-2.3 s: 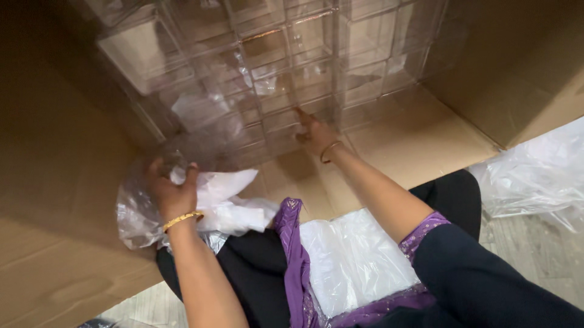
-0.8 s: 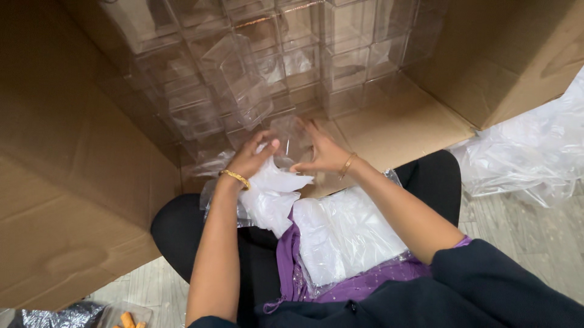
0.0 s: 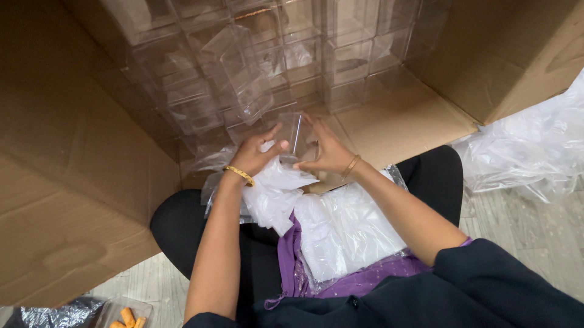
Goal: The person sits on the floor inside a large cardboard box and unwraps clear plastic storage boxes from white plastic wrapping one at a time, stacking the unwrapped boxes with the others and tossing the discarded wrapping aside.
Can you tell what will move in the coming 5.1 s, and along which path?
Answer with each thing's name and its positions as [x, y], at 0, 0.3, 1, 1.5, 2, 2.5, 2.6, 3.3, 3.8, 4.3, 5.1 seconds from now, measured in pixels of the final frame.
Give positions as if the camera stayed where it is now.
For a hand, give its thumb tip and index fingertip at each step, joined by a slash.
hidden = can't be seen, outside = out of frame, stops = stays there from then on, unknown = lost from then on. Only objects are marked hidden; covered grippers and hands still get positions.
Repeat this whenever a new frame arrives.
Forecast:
bunch of white plastic bags: [270, 191] [272, 191] [273, 191] [272, 191] [272, 196] [274, 198] [274, 191] [277, 177] [279, 179] [273, 187] [290, 185]
clear plastic box: [294, 138] [294, 143] [294, 147] [297, 150] [301, 159] [306, 154] [303, 144] [290, 120] [290, 120] [290, 120] [317, 150]
thin white plastic bag: hidden hidden hidden hidden hidden hidden hidden hidden hidden [307, 155] [322, 168]
left hand: [286, 144]/[279, 126] [278, 133]/[282, 144] [273, 127]/[269, 148] [287, 140]/[290, 123] [289, 145]/[294, 132] [288, 145]/[293, 124] [281, 138]/[278, 114] [261, 121]/[271, 128] [283, 133]/[279, 135] [276, 127]/[267, 131] [295, 134]/[296, 141]
right hand: [297, 169]/[302, 111] [299, 153]/[303, 118] [298, 145]/[304, 127] [299, 147]/[303, 129] [301, 156]/[297, 138] [315, 144]/[301, 127] [315, 140]/[305, 117] [284, 148]/[281, 132] [298, 127]/[296, 126] [317, 108]/[314, 108] [332, 126]/[329, 124]

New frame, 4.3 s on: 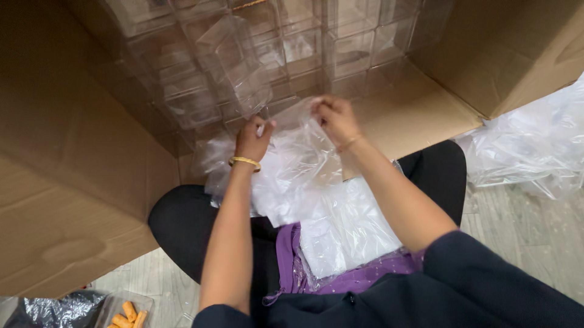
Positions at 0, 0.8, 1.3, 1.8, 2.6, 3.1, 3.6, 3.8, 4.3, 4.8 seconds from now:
bunch of white plastic bags: [272, 182] [289, 180] [290, 180] [297, 183] [269, 195] [230, 160] [246, 159] [253, 181] [266, 172] [283, 180]
clear plastic box: [290, 117] [316, 145] [321, 149] [326, 160] [549, 127] hidden hidden hidden hidden hidden
clear plastic box: [235, 64] [235, 64] [235, 64] [235, 64] [235, 64] [241, 58] [296, 66] [301, 116] [322, 117] [306, 133]
clear plastic box: hidden hidden hidden hidden hidden [196, 93] [240, 89] [258, 125] [276, 105] [276, 105]
thin white plastic bag: [306, 150] [321, 163] [326, 167] [325, 178] [547, 145] hidden hidden hidden hidden hidden
left hand: [275, 122]/[265, 125] [294, 129]/[295, 136] [300, 139]/[301, 136] [304, 142]/[306, 133] [275, 150]/[274, 142] [215, 108]/[198, 94] [242, 119]/[218, 94] [252, 142]/[239, 120] [273, 127]/[266, 117] [302, 123]/[301, 109]
right hand: [316, 102]/[313, 102] [331, 121]/[329, 118] [336, 120]/[332, 122] [326, 135]/[314, 147] [560, 125]/[576, 122] [264, 67]/[241, 21] [310, 84]/[312, 46] [315, 121]/[309, 92] [336, 131]/[335, 104] [323, 134]/[319, 110]

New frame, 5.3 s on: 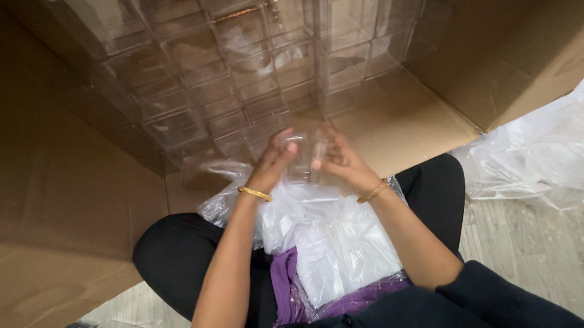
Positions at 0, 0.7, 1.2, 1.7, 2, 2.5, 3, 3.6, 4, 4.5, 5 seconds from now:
bunch of white plastic bags: [278, 211] [283, 214] [281, 214] [281, 213] [272, 206] [274, 200] [279, 192] [285, 199] [284, 201] [280, 204] [272, 199]
clear plastic box: [304, 159] [305, 166] [306, 167] [305, 167] [311, 140] [289, 144] [289, 144] hidden hidden hidden [286, 157]
left hand: [292, 146]/[291, 130] [285, 144]/[289, 145] [287, 146]/[287, 145] [289, 146]/[290, 147] [277, 152]/[274, 149] [267, 143]/[271, 146] [252, 133]/[261, 139] [288, 152]/[280, 153] [282, 151]/[284, 151] [264, 147]/[267, 155] [255, 154]/[257, 136]
right hand: [317, 166]/[323, 125] [314, 200]/[312, 130] [313, 203]/[311, 133] [310, 199]/[310, 134] [297, 157]/[327, 106] [306, 140]/[318, 109] [290, 169]/[285, 158] [304, 152]/[302, 154] [311, 151]/[308, 149] [344, 145]/[340, 152] [307, 136]/[288, 117]

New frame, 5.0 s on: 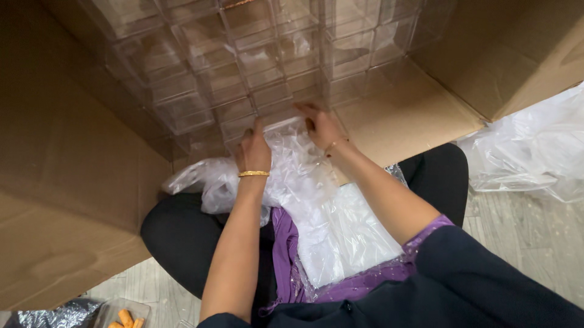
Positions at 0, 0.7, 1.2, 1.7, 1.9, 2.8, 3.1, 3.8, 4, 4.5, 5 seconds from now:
bunch of white plastic bags: [274, 182] [284, 182] [288, 195] [300, 194] [296, 196] [313, 170] [320, 166] [317, 166] [320, 164] [318, 163] [272, 150]
clear plastic box: [287, 137] [317, 162] [341, 188] outside outside hidden hidden hidden hidden hidden hidden
thin white plastic bag: [297, 159] [313, 172] [330, 197] outside outside hidden hidden hidden hidden hidden hidden
left hand: [258, 138]/[260, 120] [298, 151]/[296, 141] [312, 154]/[309, 154] [301, 147]/[304, 147] [294, 149]/[296, 148] [314, 140]/[313, 137] [300, 130]/[290, 121] [278, 149]/[251, 149] [280, 149]/[255, 149] [271, 142]/[251, 140] [234, 132]/[222, 129]
right hand: [308, 117]/[290, 98] [333, 138]/[326, 139] [364, 170]/[352, 183] outside [531, 151]/outside unknown

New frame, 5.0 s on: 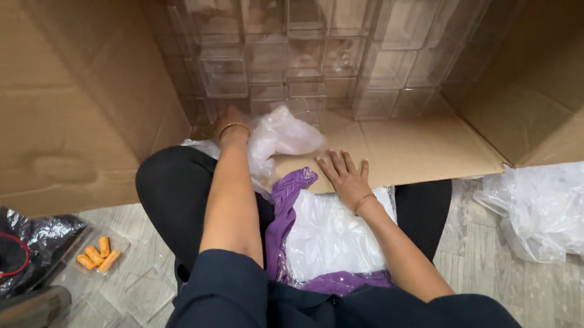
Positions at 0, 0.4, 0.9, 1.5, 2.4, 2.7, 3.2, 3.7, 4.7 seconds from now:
bunch of white plastic bags: [274, 138] [283, 147] [284, 191] [203, 181] [166, 168] [167, 170] [166, 167] [265, 168] [261, 184]
clear plastic box: [228, 109] [269, 110] [309, 129] [321, 133] [320, 134] [320, 134] [320, 134] hidden hidden
clear plastic box: hidden hidden hidden [265, 123] [265, 123] [272, 131] [278, 134] [306, 105] [309, 120]
left hand: [244, 110]/[234, 105] [257, 116]/[253, 115] [291, 166]/[294, 168] [187, 136]/[211, 117] [221, 134]/[222, 128] [226, 128]/[220, 127] [239, 108]/[229, 117] [278, 98]/[282, 95] [272, 105]/[311, 122]
right hand: [338, 180]/[319, 160] [338, 181]/[318, 160] [344, 139]/[344, 122] [316, 163]/[321, 133] [232, 163]/[229, 147] [236, 161]/[232, 139] [266, 157]/[261, 149] [350, 86]/[350, 90] [347, 115]/[337, 93]

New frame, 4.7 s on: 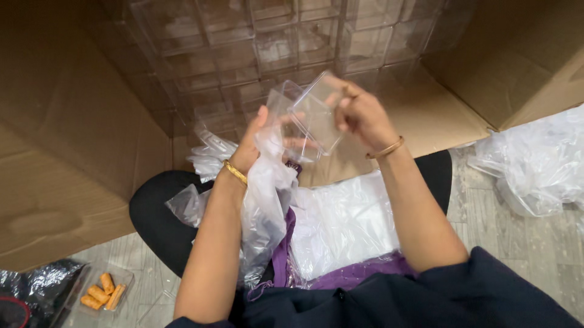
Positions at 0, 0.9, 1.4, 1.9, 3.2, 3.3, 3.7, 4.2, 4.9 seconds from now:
bunch of white plastic bags: [263, 191] [269, 202] [272, 202] [268, 201] [276, 191] [275, 192] [294, 193] [299, 195] [301, 188]
clear plastic box: [306, 118] [308, 129] [310, 129] [309, 140] [308, 125] [308, 124] [308, 124] hidden hidden
left hand: [260, 106]/[304, 116] [285, 119]/[300, 120] [291, 125]/[301, 126] [310, 154]/[298, 139] [260, 122]/[252, 110] [260, 119]/[251, 107] [276, 102]/[271, 85] [295, 105]/[288, 81] [290, 134]/[295, 122]
right hand: [342, 103]/[328, 81] [318, 165]/[326, 86] [315, 169]/[323, 92] [320, 169]/[312, 118] [331, 129]/[320, 107] [327, 124]/[320, 99] [318, 144]/[290, 152] [312, 161]/[304, 137] [324, 145]/[320, 138]

